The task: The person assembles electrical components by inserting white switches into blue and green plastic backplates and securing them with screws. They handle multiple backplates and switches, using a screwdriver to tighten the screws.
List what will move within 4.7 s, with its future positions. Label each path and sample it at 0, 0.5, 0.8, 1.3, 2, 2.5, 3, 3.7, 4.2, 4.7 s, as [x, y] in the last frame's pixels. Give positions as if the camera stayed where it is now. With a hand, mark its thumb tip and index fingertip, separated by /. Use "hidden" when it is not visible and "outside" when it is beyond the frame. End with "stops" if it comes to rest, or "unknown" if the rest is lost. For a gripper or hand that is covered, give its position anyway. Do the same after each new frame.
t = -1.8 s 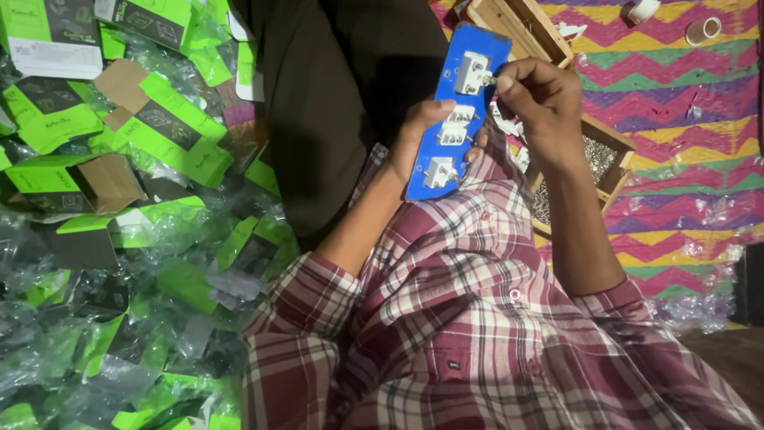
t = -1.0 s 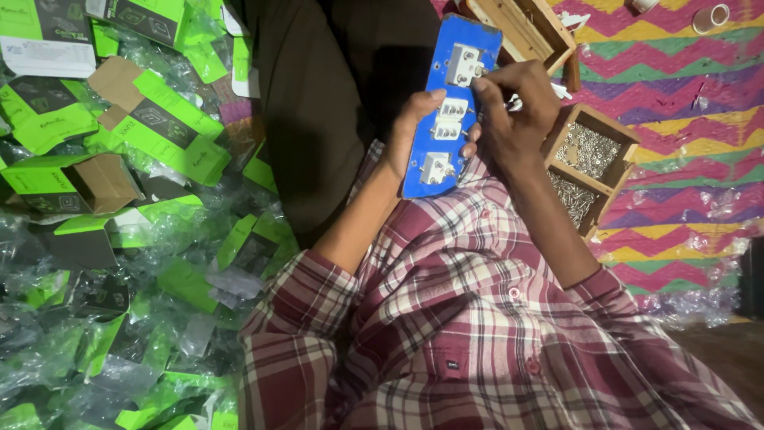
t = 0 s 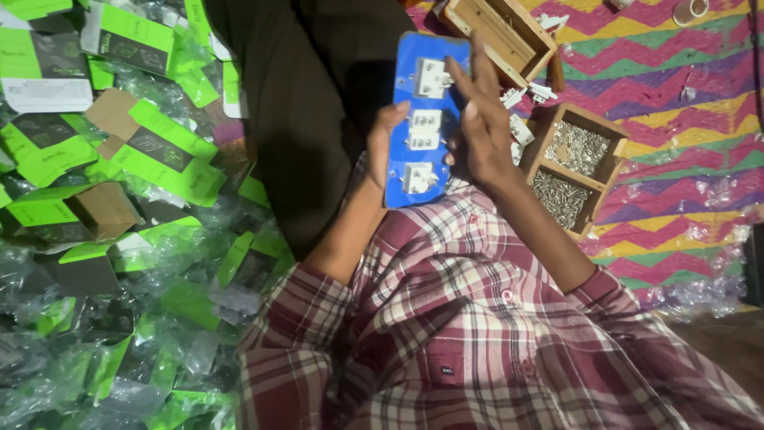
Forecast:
left hand: [402, 104]/[451, 106] [403, 104]/[457, 109] [400, 104]/[455, 105] [397, 106]/[450, 109] [453, 142]/[434, 77] [464, 157]/[462, 121] [468, 162]/[471, 123] [466, 153]/[464, 121] [461, 156]/[459, 120] [466, 154]/[462, 120]
right hand: [477, 109]/[458, 61] [505, 99]/[496, 35] [480, 111]/[459, 64] [491, 121]/[458, 61] [531, 203]/[528, 191] [547, 161]/[548, 160] [489, 130]/[491, 130] [559, 144]/[556, 143] [551, 206]/[543, 199] [542, 159]/[546, 151]

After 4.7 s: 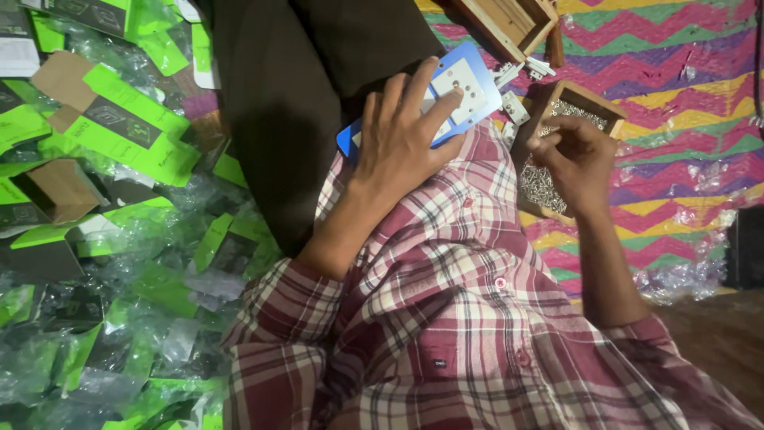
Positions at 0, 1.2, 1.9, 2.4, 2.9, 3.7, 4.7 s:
blue faceplate with white switches and sockets: [420, 105] [421, 105] [463, 74] [440, 80] [448, 89] [454, 87] [443, 92]
left hand: [459, 133]/[456, 96] [462, 143]/[468, 98] [477, 116]/[471, 91] [443, 58]/[448, 35] [455, 68]/[463, 51] [464, 67]/[473, 44] [453, 68]/[462, 50]
right hand: [536, 139]/[541, 132] [476, 109]/[503, 83] [548, 116]/[545, 98] [569, 110]/[567, 107] [483, 47]/[488, 43] [491, 43]/[496, 39] [472, 50]/[479, 41]

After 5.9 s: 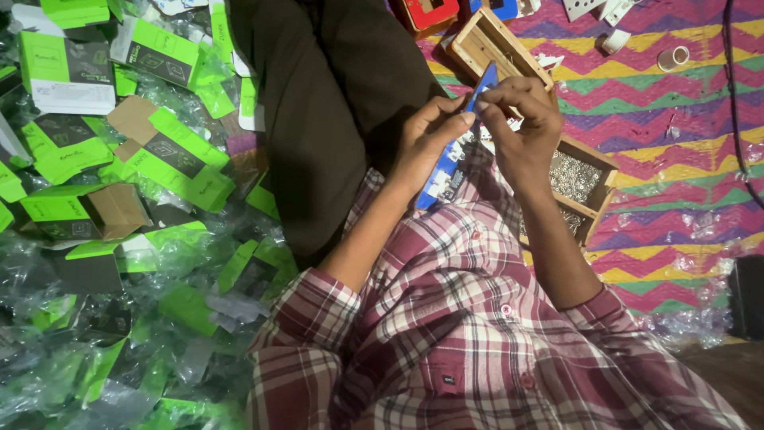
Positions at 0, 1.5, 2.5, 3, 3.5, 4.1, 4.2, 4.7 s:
blue faceplate with white switches and sockets: [456, 139] [459, 141] [462, 146] [462, 151] [473, 144] [513, 107] [529, 74] [499, 57]
wooden switchboard box: [499, 55] [499, 55] [499, 55] [499, 55] [499, 55] [499, 55] [499, 55] [469, 79]
left hand: [468, 120]/[467, 116] [471, 123]/[472, 116] [476, 129]/[479, 118] [479, 146]/[475, 123] [480, 155]/[481, 120] [520, 143]/[582, 79] [529, 127]/[583, 54] [738, 390]/outside
right hand: [485, 105]/[485, 97] [488, 109]/[492, 101] [499, 107]/[508, 89] [497, 109]/[501, 103] [493, 127]/[516, 81] [578, 88]/[571, 58] [583, 70]/[589, 42] [501, 85]/[539, 17]

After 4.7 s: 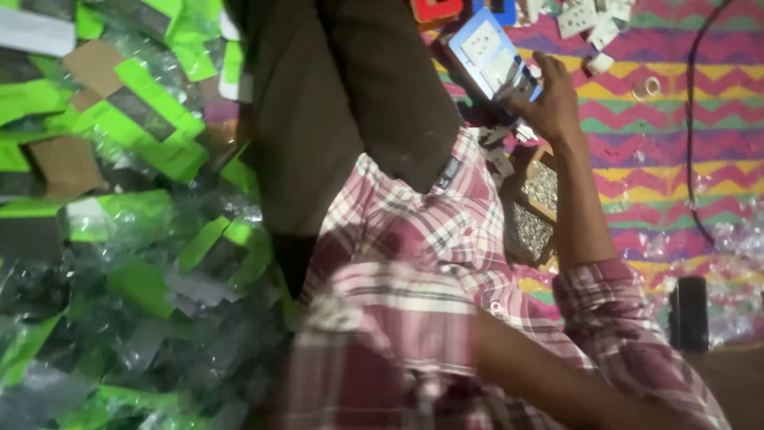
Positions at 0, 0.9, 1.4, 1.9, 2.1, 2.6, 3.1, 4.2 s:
blue faceplate with white switches and sockets: [494, 62] [616, 120] stops
wooden switchboard box: [475, 74] [585, 124] [588, 120] stops
green faceplate: hidden hidden hidden outside [460, 59] [365, 156] [385, 178] [404, 158]
wooden switchboard box: hidden hidden hidden outside [417, 65] [365, 147] [388, 169] [401, 160]
left hand: [685, 394]/[712, 374] [717, 318]/[709, 300] [493, 136]/[490, 138] [409, 107]/[406, 97] [380, 117]/[381, 70] [377, 181]/[378, 159] [378, 195]/[392, 180] [346, 186]/[344, 160]
right hand: [491, 91]/[534, 30] [572, 82]/[636, 21] unknown

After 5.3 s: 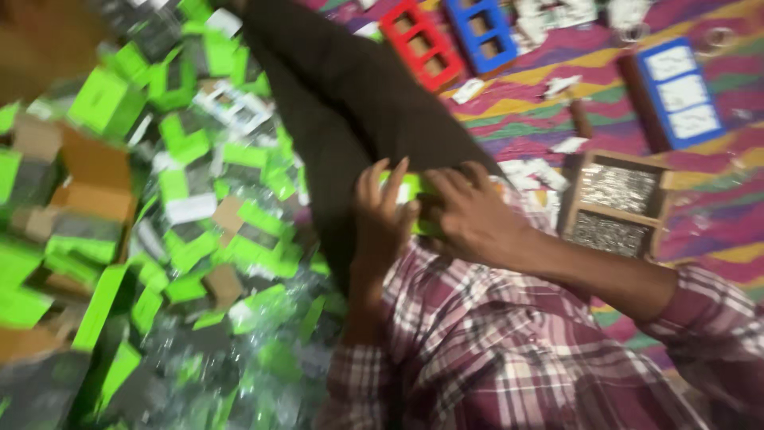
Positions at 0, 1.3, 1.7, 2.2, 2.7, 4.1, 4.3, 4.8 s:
green faceplate: [432, 201] [497, 230] [523, 235] [529, 230] [532, 229] [726, 185] [693, 182] [546, 195]
wooden switchboard box: [439, 198] [440, 204] [440, 204] [440, 204] [440, 204] [603, 104] [540, 124] [517, 132]
white socket module: [400, 189] [455, 255] [476, 256] [491, 256] [494, 260] [740, 162] [690, 161] [534, 174]
left hand: [421, 200]/[402, 161] [497, 282]/[448, 213] [501, 272]/[468, 219] [513, 275]/[469, 222] [521, 277]/[479, 223] [601, 74]/[604, 56] [550, 109]/[568, 82] [562, 179]/[543, 140]
right hand: [434, 247]/[425, 209] [592, 219]/[591, 206] [630, 229]/[626, 225] [666, 230]/[660, 224] [508, 261]/[493, 248] outside [719, 157]/[734, 141] [561, 186]/[574, 173]

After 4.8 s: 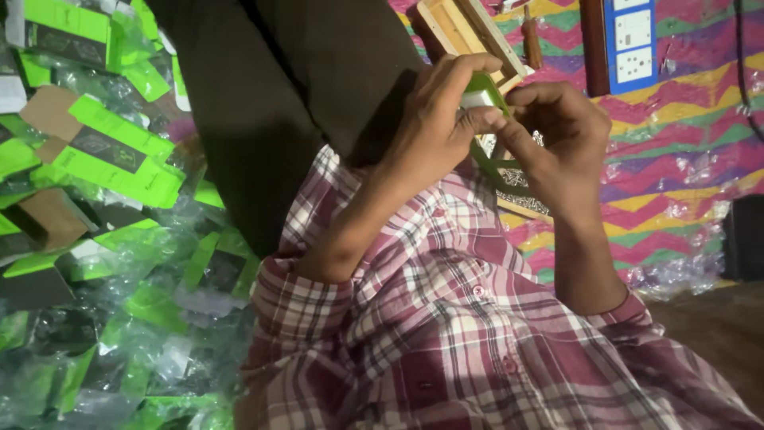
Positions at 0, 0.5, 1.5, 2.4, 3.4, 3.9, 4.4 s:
green faceplate: [487, 129] [445, 195] [447, 250] [447, 252] [458, 269] [456, 272] [462, 277]
white socket module: [477, 103] [424, 143] [431, 198] [432, 199] [444, 219] [442, 222] [449, 227]
left hand: [507, 112]/[495, 60] [430, 126]/[441, 92] [437, 198]/[447, 157] [436, 202]/[451, 159] [461, 224]/[471, 189] [459, 231]/[459, 200] [470, 235]/[471, 206]
right hand: [503, 120]/[519, 106] [530, 126]/[530, 112] [462, 192]/[460, 181] [458, 195]/[462, 187] [478, 191]/[481, 181] [471, 225]/[479, 204] [484, 207]/[489, 192]

